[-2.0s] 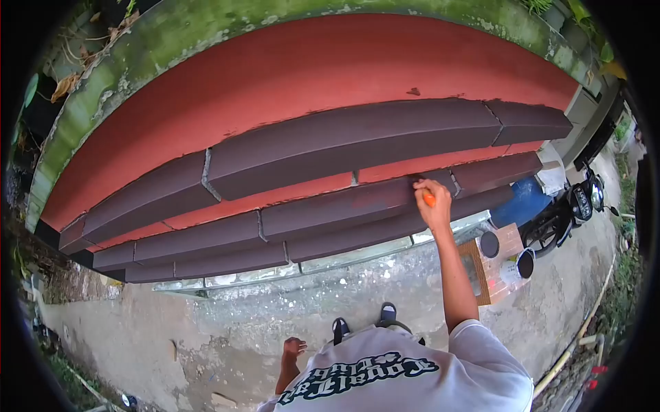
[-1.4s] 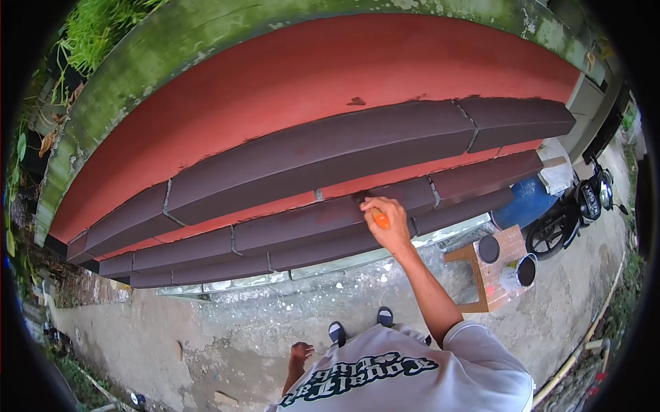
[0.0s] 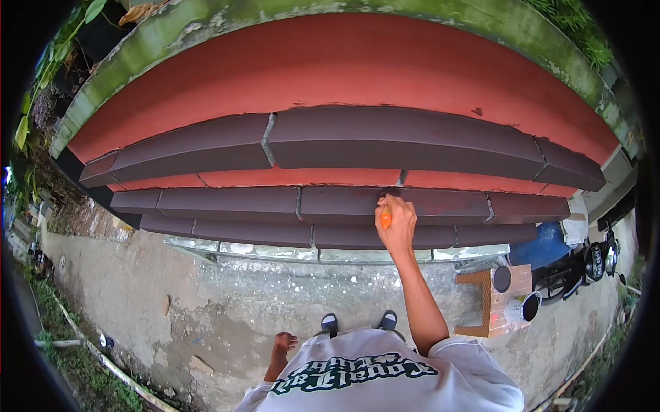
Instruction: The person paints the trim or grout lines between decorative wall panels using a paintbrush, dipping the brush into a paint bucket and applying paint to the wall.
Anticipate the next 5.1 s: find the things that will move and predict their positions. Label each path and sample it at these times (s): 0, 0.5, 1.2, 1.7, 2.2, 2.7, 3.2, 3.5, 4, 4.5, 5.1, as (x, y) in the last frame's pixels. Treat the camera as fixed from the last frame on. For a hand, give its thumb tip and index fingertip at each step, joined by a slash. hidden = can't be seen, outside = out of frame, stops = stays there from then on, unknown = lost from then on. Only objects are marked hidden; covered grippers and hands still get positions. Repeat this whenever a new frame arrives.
orange-handled paintbrush: (386, 213) (304, 212) (344, 211) (325, 193) (364, 182) (362, 182) (334, 185) (433, 184) (430, 189) (444, 189) (469, 194)
left hand: (291, 335)/(293, 334) (274, 339)/(278, 339) (265, 334)/(269, 334) (268, 341)/(271, 341) (265, 333)/(268, 332) (270, 333)/(273, 332) (279, 335)/(283, 334) (286, 327)/(289, 328) (309, 326)/(312, 325) (331, 323)/(332, 322) (344, 326)/(345, 326)
right hand: (385, 207)/(384, 202) (302, 208)/(302, 203) (338, 206)/(338, 203) (314, 192)/(319, 189) (358, 184)/(363, 184) (354, 184)/(362, 184) (324, 187)/(328, 187) (429, 187)/(434, 185) (420, 192)/(420, 192) (441, 190)/(442, 185) (468, 195)/(469, 187)

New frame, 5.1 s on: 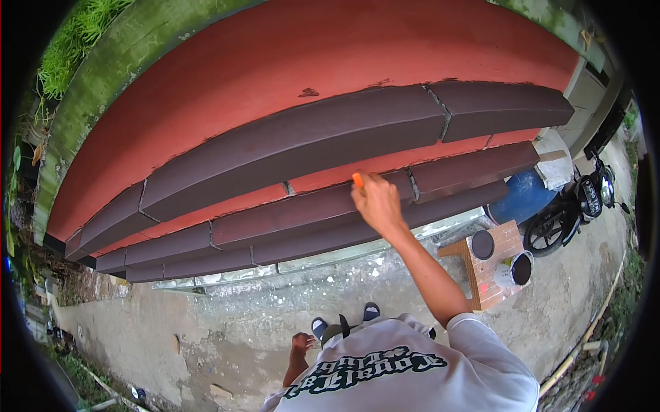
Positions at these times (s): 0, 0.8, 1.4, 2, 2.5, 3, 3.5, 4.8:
orange-handled paintbrush: (359, 184) (416, 165) (419, 177) (370, 179) (327, 183) (390, 170) (261, 206) (232, 214)
left hand: (307, 334)/(309, 333) (309, 332)/(311, 330) (311, 329)/(312, 327) (308, 330)/(310, 328) (290, 341)/(293, 340) (272, 335)/(275, 334) (267, 338)/(270, 337) (257, 341)/(260, 339)
right hand: (358, 186)/(358, 176) (404, 171)/(410, 171) (407, 181)/(410, 182) (355, 183)/(359, 185) (328, 187)/(328, 174) (383, 174)/(388, 173) (248, 210)/(257, 206) (219, 216)/(232, 214)

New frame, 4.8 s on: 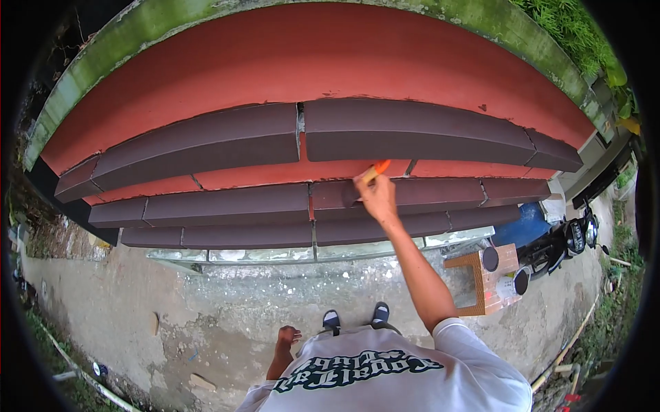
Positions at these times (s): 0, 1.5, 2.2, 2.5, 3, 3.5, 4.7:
orange-handled paintbrush: (368, 177) (415, 173) (460, 171) (474, 178) (458, 175) (454, 179) (360, 176)
left hand: (293, 328)/(296, 327) (318, 327)/(320, 326) (344, 322)/(346, 320) (349, 322)/(350, 321) (339, 322)/(340, 321) (311, 322)/(313, 321) (280, 326)/(283, 326)
right hand: (357, 176)/(361, 179) (413, 170)/(413, 172) (461, 175)/(460, 177) (466, 178)/(464, 181) (457, 180)/(460, 175) (443, 180)/(443, 182) (352, 181)/(358, 182)

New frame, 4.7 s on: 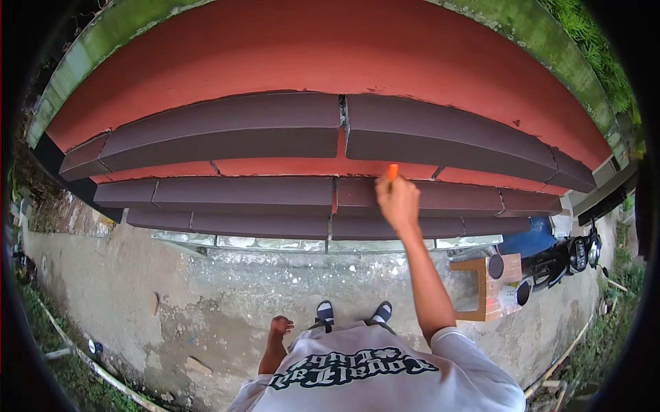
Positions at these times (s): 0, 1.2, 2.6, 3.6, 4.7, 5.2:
orange-handled paintbrush: (391, 176) (367, 173) (398, 178) (439, 186) (518, 190) (464, 181)
left hand: (286, 318)/(289, 318) (281, 326)/(286, 325) (282, 317)/(286, 316) (289, 313)/(292, 313) (330, 322)/(332, 321) (349, 315)/(351, 314)
right hand: (382, 181)/(387, 182) (360, 169)/(363, 173) (383, 175)/(385, 178) (426, 185)/(427, 186) (510, 192)/(512, 192) (461, 181)/(457, 184)

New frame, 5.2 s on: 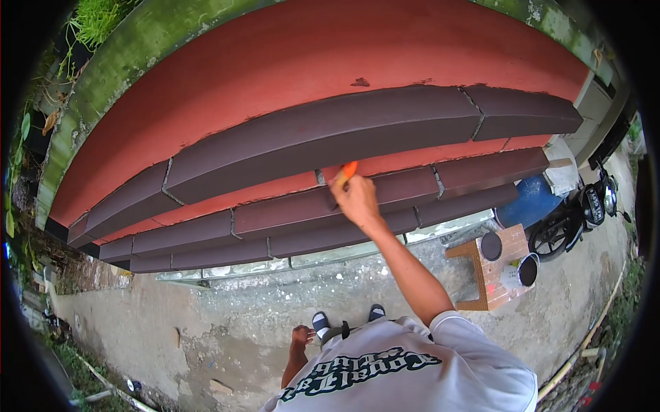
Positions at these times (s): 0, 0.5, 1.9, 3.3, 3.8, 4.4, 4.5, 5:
orange-handled paintbrush: (342, 178) (418, 159) (331, 186) (263, 197) (228, 209) (318, 187) (275, 195) (260, 197)
left hand: (307, 327)/(310, 326) (308, 326)/(310, 324) (293, 334)/(297, 333) (257, 335)/(262, 335) (253, 336)/(257, 335) (250, 333)/(253, 333) (250, 335)/(254, 334) (258, 335)/(262, 334)
right hand: (334, 180)/(337, 184) (416, 164)/(419, 165) (315, 191)/(322, 191) (252, 199)/(260, 199) (221, 214)/(227, 212) (310, 194)/(318, 194) (273, 204)/(279, 200) (249, 200)/(259, 199)

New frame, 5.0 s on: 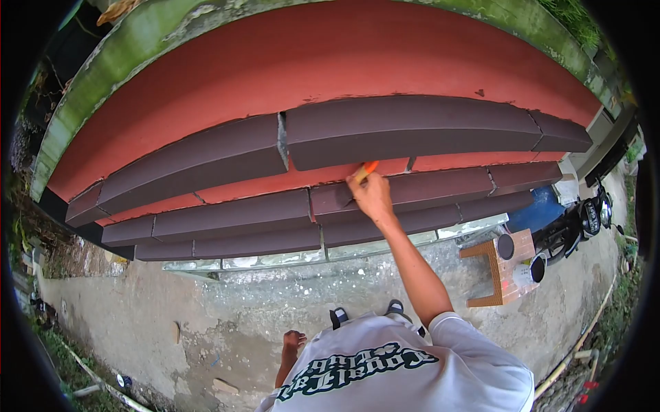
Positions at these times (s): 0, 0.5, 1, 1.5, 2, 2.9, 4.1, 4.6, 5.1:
orange-handled paintbrush: (361, 176) (486, 165) (488, 163) (430, 176) (505, 160) (407, 168) (385, 176) (485, 166) (466, 170)
left hand: (297, 331)/(301, 330) (319, 323)/(322, 321) (337, 327)/(340, 326) (354, 323)/(355, 322) (354, 322)/(356, 321) (315, 325)/(318, 323) (289, 326)/(292, 326) (302, 323)/(305, 322) (302, 326)/(306, 326)
right hand: (350, 177)/(356, 178) (476, 166)/(479, 168) (487, 169)/(489, 165) (422, 178)/(422, 181) (499, 162)/(503, 160) (403, 170)/(407, 165) (369, 177)/(373, 179) (473, 167)/(477, 169) (466, 175)/(469, 162)

